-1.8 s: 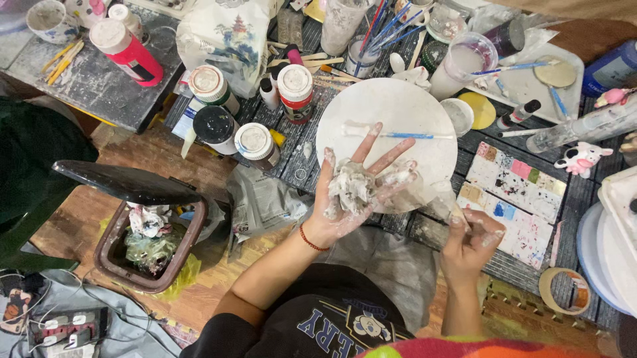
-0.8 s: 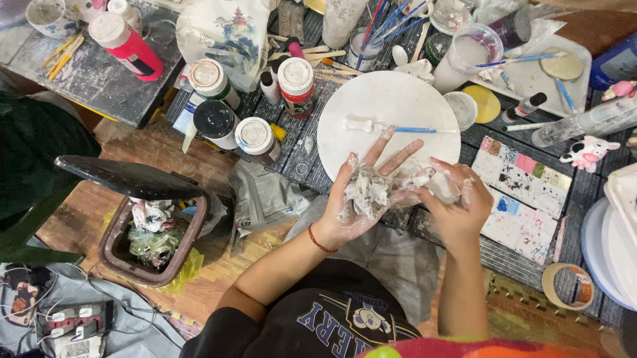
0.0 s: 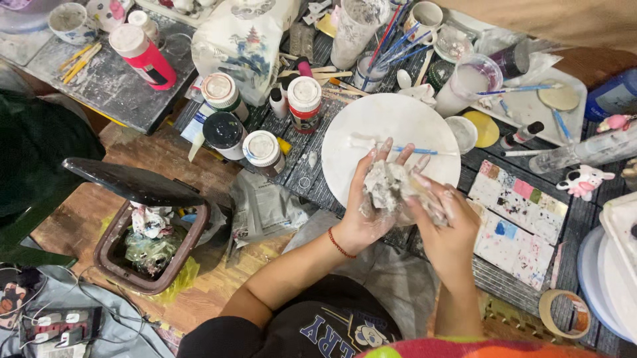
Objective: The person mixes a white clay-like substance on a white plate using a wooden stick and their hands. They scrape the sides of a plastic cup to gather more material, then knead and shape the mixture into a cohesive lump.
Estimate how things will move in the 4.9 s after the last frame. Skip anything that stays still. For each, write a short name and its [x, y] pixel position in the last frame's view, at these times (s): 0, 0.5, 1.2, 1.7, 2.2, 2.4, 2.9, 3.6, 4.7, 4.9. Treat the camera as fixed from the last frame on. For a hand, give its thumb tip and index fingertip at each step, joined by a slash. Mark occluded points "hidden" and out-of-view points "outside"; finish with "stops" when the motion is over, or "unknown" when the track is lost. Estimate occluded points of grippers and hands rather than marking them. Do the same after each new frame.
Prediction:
white clay lump: [385, 185] [385, 178] [386, 204] [381, 207] [376, 209] [373, 210] [371, 207] stops
flat wooden stick: [423, 195] [414, 195] [443, 166] [428, 173] [421, 185] [420, 186] [424, 192] [425, 197] stops
left hand: [371, 154]/[397, 136] [371, 148]/[397, 134] [372, 169]/[404, 144] [362, 170]/[392, 143] [356, 170]/[390, 143] [354, 169]/[388, 142] [348, 169]/[380, 142] [349, 171]/[376, 143] [356, 172]/[366, 145] [356, 173]/[365, 144]
right hand: [412, 202]/[425, 186] [415, 198]/[412, 181] [457, 187]/[476, 187] [438, 198]/[458, 199] [437, 202]/[457, 202] [437, 204]/[455, 203] [440, 207]/[458, 206] [444, 212]/[461, 210] [447, 221]/[461, 223] [446, 220]/[462, 219]

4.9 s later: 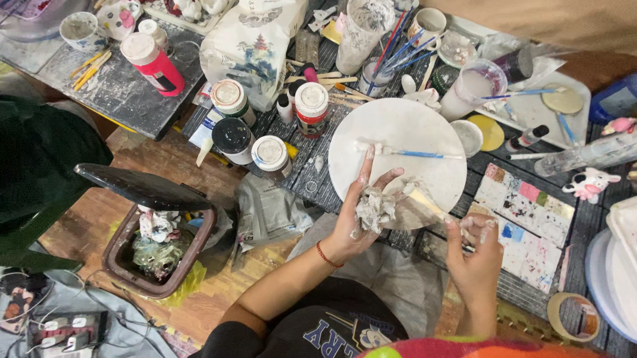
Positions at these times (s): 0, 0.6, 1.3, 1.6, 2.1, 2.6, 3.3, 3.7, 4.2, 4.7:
white clay lump: [375, 208] [363, 202] [368, 193] [369, 176] [377, 178] [387, 190] [395, 184] stops
flat wooden stick: [429, 205] [458, 205] [460, 221] [478, 222] [460, 223] [453, 224] [457, 217] [482, 226] [463, 235] [456, 238]
left hand: [362, 176]/[370, 149] [347, 169]/[364, 143] [353, 157]/[369, 174] [371, 171]/[376, 153] [392, 194]/[387, 173] [403, 212]/[417, 153] [444, 239]/[455, 205] [456, 260]/[474, 242] [455, 262]/[470, 248] [456, 261]/[470, 250]
right hand: [451, 223]/[466, 223] [473, 225]/[493, 225] [468, 240]/[475, 238] [480, 245]/[484, 244] [467, 245]/[470, 245] [461, 244]/[463, 244] [459, 244]/[467, 239] [470, 251]/[463, 247] [474, 262]/[464, 235] [468, 265]/[462, 232]

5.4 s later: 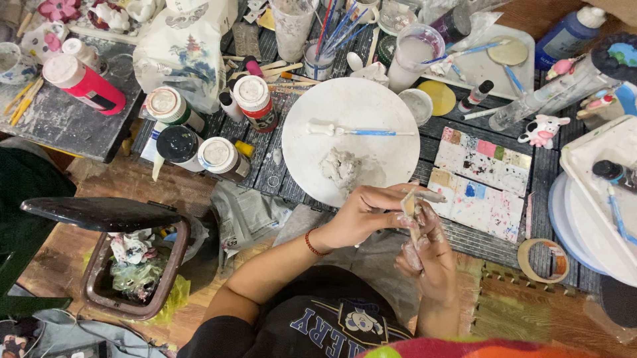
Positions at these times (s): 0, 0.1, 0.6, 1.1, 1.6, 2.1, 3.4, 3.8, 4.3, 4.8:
white clay lump: [339, 167] [339, 167] [339, 167] [339, 167] [339, 167] [339, 167] [339, 167] [341, 169] [353, 170] [346, 172]
flat wooden stick: [411, 216] [410, 216] [406, 219] [411, 224] [405, 226] [426, 157] [347, 122] stops
left hand: [408, 224]/[420, 220] [406, 225]/[419, 220] [400, 227]/[416, 209] [403, 219]/[417, 202] [399, 212]/[408, 201] [351, 171]/[357, 164] [341, 202]/[368, 181] [336, 191]/[339, 156] [343, 199]/[343, 161] [343, 195]/[340, 160]
right hand: [428, 237]/[419, 203] [426, 239]/[419, 204] [423, 244]/[410, 219] [421, 245]/[422, 243] [413, 248]/[417, 247] [434, 189]/[438, 192] [373, 184]/[377, 173] [367, 176]/[367, 162] [368, 172]/[365, 160] [343, 190]/[348, 151]

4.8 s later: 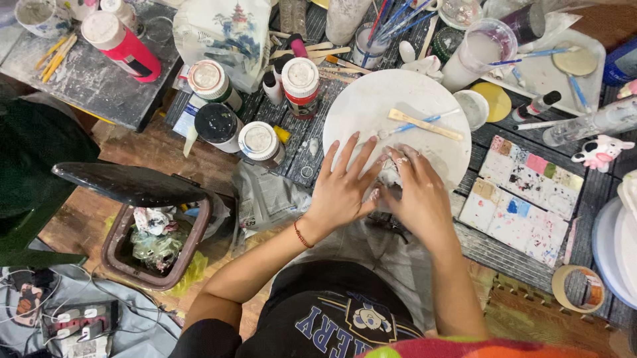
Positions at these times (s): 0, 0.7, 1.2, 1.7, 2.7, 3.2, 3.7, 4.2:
white clay lump: [391, 172] [392, 174] [452, 178] [436, 196] [422, 185] [404, 166] [445, 170] [474, 170]
left hand: [379, 194]/[381, 156] [368, 173]/[375, 144] [381, 157]/[396, 132] [416, 136]/[461, 147] [394, 161]/[422, 153] [394, 121]/[400, 143] [403, 173]/[445, 152] [430, 191]/[460, 146]
right hand: [380, 189]/[393, 149] [381, 185]/[395, 158] [487, 150]/[460, 161] [463, 168]/[443, 179] [411, 159]/[456, 136] [504, 175]/[477, 179] [493, 188]/[465, 172] [531, 169]/[500, 138]

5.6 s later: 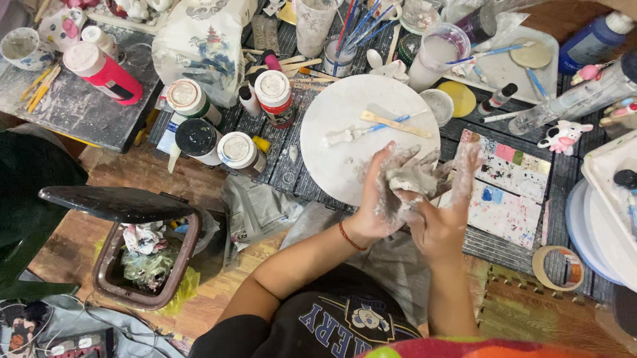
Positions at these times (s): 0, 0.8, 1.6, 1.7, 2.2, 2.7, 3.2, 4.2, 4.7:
white clay lump: [411, 180] [386, 174] [376, 168] [375, 167] [418, 175] [455, 162] [415, 172] [384, 168] [414, 158]
left hand: [390, 146]/[430, 150] [365, 143]/[399, 141] [370, 127]/[374, 142] [373, 131]/[368, 147] [387, 186]/[428, 153] [412, 172]/[375, 115] [389, 136]/[419, 120] [361, 113]/[370, 149] [428, 185]/[419, 118]
right hand: [402, 203]/[400, 187] [409, 192]/[449, 146] [440, 192]/[461, 159] [427, 186]/[439, 152] [490, 172]/[467, 122] [520, 152]/[471, 151] [450, 158]/[432, 150] [437, 168]/[438, 128] [497, 172]/[507, 135]

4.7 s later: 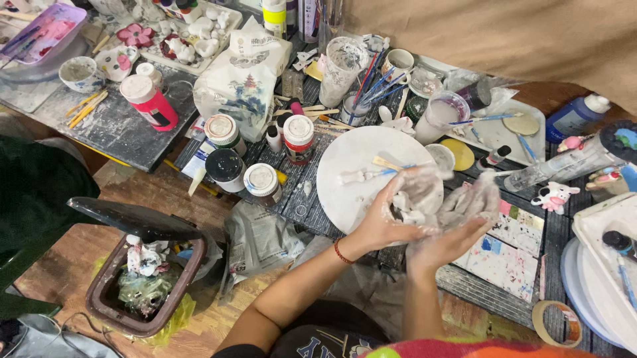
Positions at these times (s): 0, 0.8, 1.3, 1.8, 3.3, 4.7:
white clay lump: [414, 202] [415, 222] [422, 219] [448, 225] [364, 211] [345, 204]
flat wooden stick: [396, 166] [396, 166] [396, 166] [396, 166] [396, 166] [438, 221]
left hand: [426, 227]/[419, 169] [420, 191]/[422, 209] [383, 214]/[422, 178] [392, 198]/[401, 172] [349, 204]/[360, 192] [324, 184]/[354, 186]
right hand: [485, 220]/[492, 191] [477, 226]/[459, 189] [468, 213]/[446, 182] [497, 210]/[462, 223] [386, 249]/[403, 235] [464, 269]/[468, 250]

